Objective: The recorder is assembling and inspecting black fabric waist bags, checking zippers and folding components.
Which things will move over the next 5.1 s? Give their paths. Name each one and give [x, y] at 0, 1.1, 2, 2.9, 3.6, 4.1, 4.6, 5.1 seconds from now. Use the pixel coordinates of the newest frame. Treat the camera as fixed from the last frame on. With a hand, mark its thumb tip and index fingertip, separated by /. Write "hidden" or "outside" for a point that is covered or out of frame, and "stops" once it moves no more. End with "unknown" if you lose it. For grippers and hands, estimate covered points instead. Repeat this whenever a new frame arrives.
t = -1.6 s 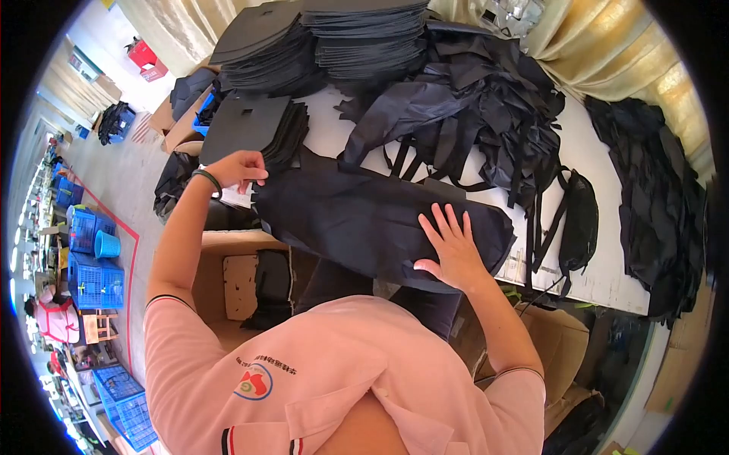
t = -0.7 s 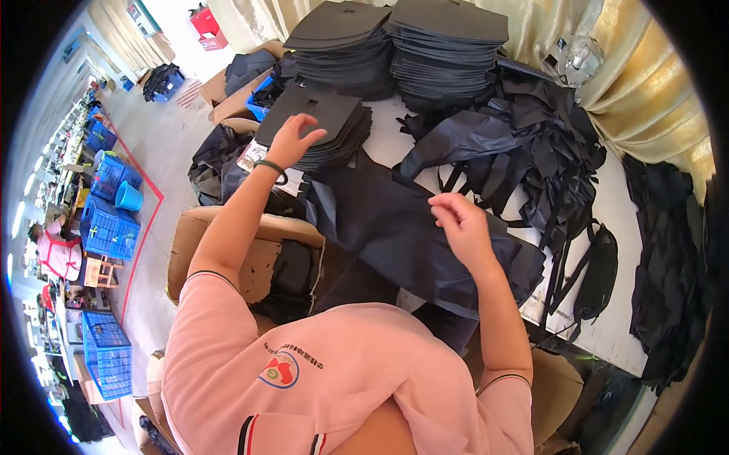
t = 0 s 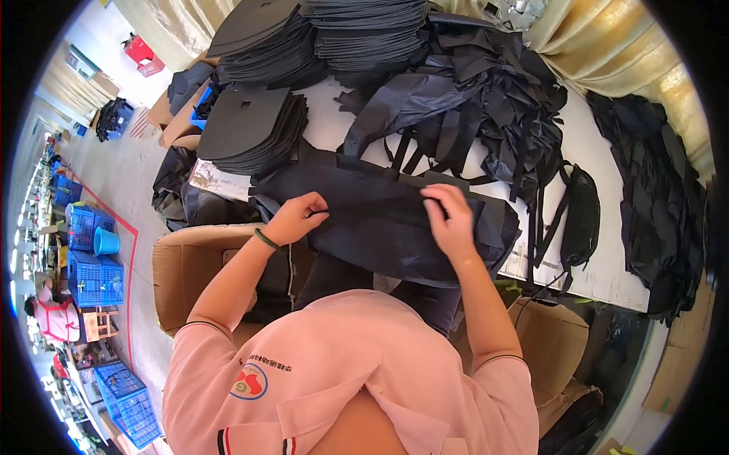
black fabric panel with strap: [376, 224] [315, 231] [302, 224] [370, 249] [336, 207] [350, 207] stops
dark gray slotted foam sheet: [243, 122] [243, 122] [229, 114] [310, 173] [424, 229] [447, 232] [451, 231] [466, 235]
left hand: [325, 219]/[323, 211] [242, 148]/[278, 142] [242, 136]/[244, 121] [333, 148]/[334, 121] [187, 119]/[190, 117] [413, 180]/[422, 156] [433, 210]/[453, 200] [422, 258]/[459, 228]
right hand: [431, 203]/[429, 194] [383, 204]/[385, 166] [387, 103]/[384, 101] [350, 135]/[346, 133] [447, 203]/[439, 177] [460, 215]/[457, 177] [466, 216]/[464, 180] [477, 189]/[486, 167]

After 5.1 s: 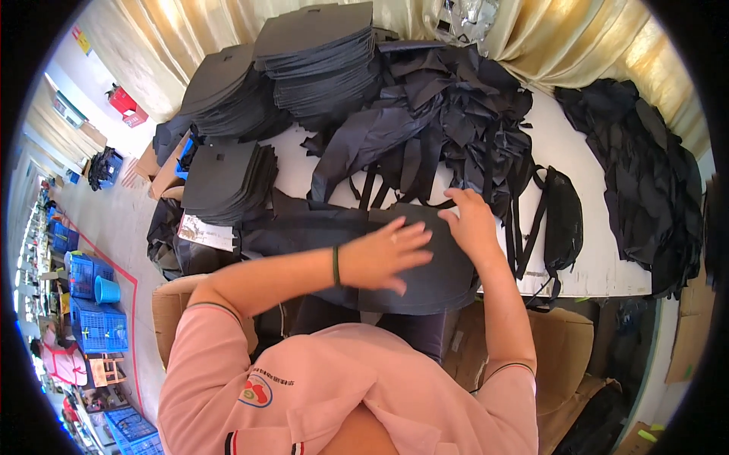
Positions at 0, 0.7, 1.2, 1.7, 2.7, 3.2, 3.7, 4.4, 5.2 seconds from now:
dark gray slotted foam sheet: [424, 267] [397, 269] stops
black fabric panel with strap: [364, 136] [364, 136] [354, 145] [328, 129] [296, 262] [254, 265] [252, 226] [326, 299] [346, 272]
left hand: [398, 290]/[430, 256] [346, 150]/[342, 133] [356, 144]/[352, 130] [327, 123]/[314, 88] [281, 212]/[284, 195] [222, 222]/[215, 207] [230, 192]/[223, 168] [223, 260]/[220, 258] [283, 261]/[276, 242]
right hand: [446, 215]/[451, 191] [378, 128]/[382, 125] [332, 189]/[324, 170] [382, 127]/[378, 110] [368, 349]/[368, 336] [399, 329]/[397, 308] [354, 240]/[354, 222] [458, 272]/[463, 261] [465, 245]/[473, 238]

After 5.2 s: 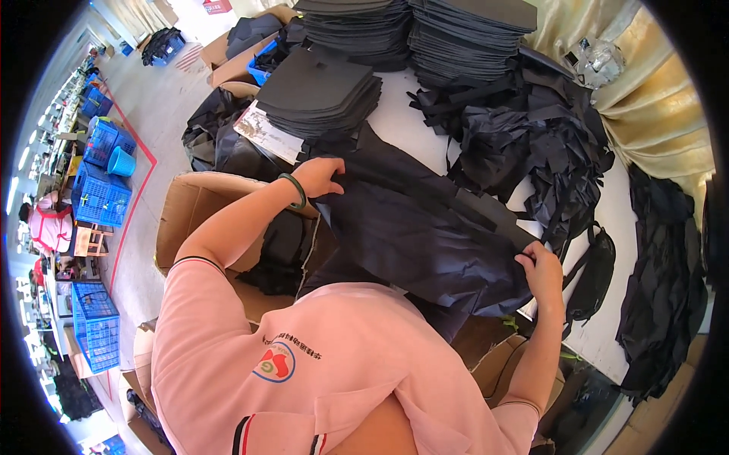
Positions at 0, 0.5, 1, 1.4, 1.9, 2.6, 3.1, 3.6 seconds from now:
black fabric panel with strap: [416, 233] [419, 228] [418, 219] [416, 215] [408, 216] [385, 209] [402, 204] [443, 243]
dark gray slotted foam sheet: [313, 83] [313, 83] [313, 83] [313, 83] [313, 83] [311, 83] [368, 66] [453, 170]
left hand: [342, 194]/[341, 172] [325, 166]/[321, 150] [334, 136]/[328, 119] [330, 106]/[306, 117] [351, 98]/[336, 71] [330, 110]/[325, 97] [325, 98]/[335, 84] [371, 196]/[402, 180]
right hand: [521, 259]/[530, 256] [528, 268]/[538, 263] [489, 256]/[507, 219] [458, 274]/[474, 228] [428, 178]/[425, 167] [436, 177]/[426, 176] [456, 149]/[456, 147] [455, 163]/[457, 159]

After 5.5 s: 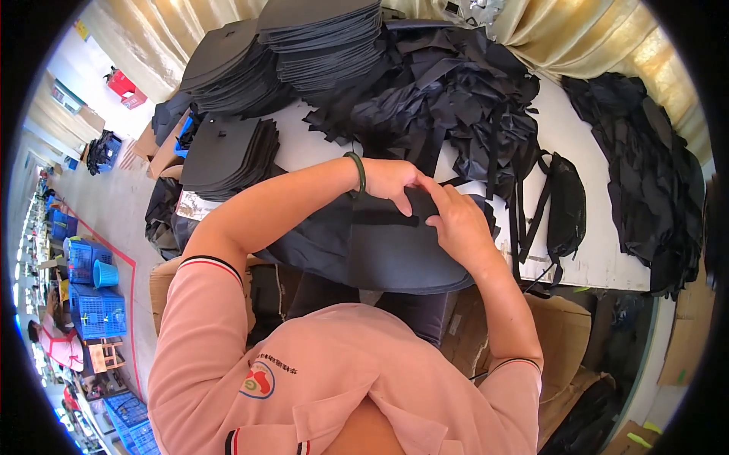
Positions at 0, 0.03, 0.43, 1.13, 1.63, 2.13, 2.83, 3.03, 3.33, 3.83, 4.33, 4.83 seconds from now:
black fabric panel with strap: [387, 125] [387, 125] [387, 125] [385, 140] [304, 60] [327, 57] [291, 107] [324, 121] [290, 126] [309, 89] [346, 140] [301, 195]
left hand: [406, 218]/[433, 204] [405, 218]/[432, 204] [409, 239]/[429, 209] [374, 216]/[379, 192] [351, 74]/[343, 42] [292, 72]/[274, 70] [232, 71]/[239, 60] [288, 113]/[260, 89] [374, 188]/[330, 105] [321, 89]/[324, 77] [328, 130]/[315, 108] [257, 160]/[248, 150]
right hand: [435, 222]/[427, 181] [435, 222]/[426, 181] [438, 216]/[436, 180] [391, 172]/[384, 156] [314, 5]/outside outside [371, 140]/[364, 130] [391, 104]/[386, 77] [341, 75]/[333, 34] outside [441, 42]/[437, 24] [501, 220]/[510, 207]

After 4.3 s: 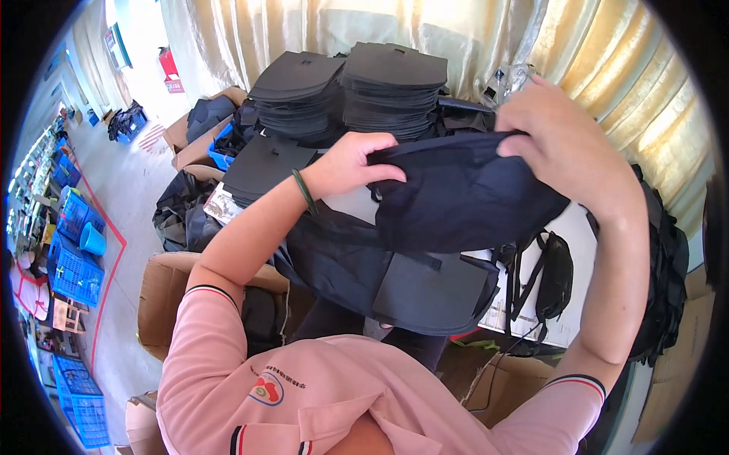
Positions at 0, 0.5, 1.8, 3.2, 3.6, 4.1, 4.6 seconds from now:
black fabric panel with strap: [461, 191] [413, 219] [369, 270] [369, 272] [353, 262] [355, 271] [348, 254]
left hand: [401, 179]/[394, 159] [318, 185]/[310, 174] [271, 226]/[269, 216] [316, 271]/[306, 258] [254, 226]/[265, 224] [292, 207]/[321, 219] [308, 274]/[304, 263]
right hand: [510, 145]/[511, 134] [519, 263]/[526, 254] unknown

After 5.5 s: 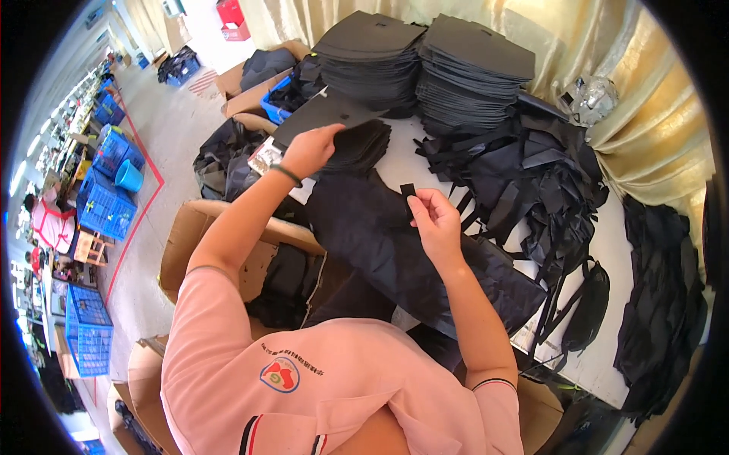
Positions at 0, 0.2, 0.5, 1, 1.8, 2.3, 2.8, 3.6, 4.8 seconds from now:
black fabric panel with strap: [410, 253] [417, 254] [420, 259] [449, 307] [390, 238] [420, 262] stops
dark gray slotted foam sheet: [330, 119] [380, 128] [402, 153] [425, 226] [453, 269] [468, 288] [464, 290] [464, 292] [482, 295]
left hand: [332, 141]/[340, 128] [332, 134]/[343, 118] [344, 164]/[362, 145] [398, 210]/[415, 189] [322, 147]/[325, 143] [437, 216]/[448, 194] [471, 269]/[489, 265] [479, 275]/[510, 254] [460, 187]/[468, 170]
right hand: [413, 200]/[413, 198] [424, 183]/[427, 183] [431, 181]/[434, 182] [432, 197]/[428, 193] [487, 252]/[484, 228] [493, 282]/[502, 248] [489, 285]/[500, 248] [495, 285]/[510, 253] [455, 226]/[458, 193]

